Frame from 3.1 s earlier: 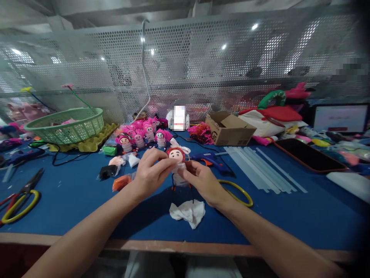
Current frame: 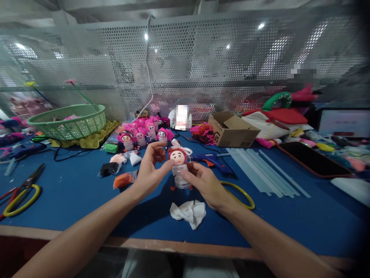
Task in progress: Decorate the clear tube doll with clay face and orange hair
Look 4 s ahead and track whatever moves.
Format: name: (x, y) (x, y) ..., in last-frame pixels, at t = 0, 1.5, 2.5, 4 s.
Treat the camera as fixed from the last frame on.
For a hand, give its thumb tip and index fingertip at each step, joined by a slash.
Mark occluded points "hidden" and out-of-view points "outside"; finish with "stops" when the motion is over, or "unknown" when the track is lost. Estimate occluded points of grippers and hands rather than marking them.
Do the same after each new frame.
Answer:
left hand: (175, 160)/(167, 145) (178, 162)/(168, 144) (153, 180)/(156, 179) (170, 182)/(171, 182)
right hand: (181, 171)/(178, 168) (180, 172)/(178, 166) (179, 169)/(179, 161) (185, 165)/(185, 160)

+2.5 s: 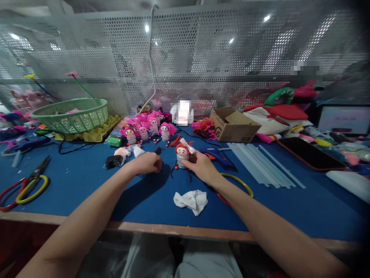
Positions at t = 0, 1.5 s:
left hand: (157, 171)/(159, 171) (174, 172)/(175, 172)
right hand: (182, 161)/(182, 154) (189, 157)/(189, 152)

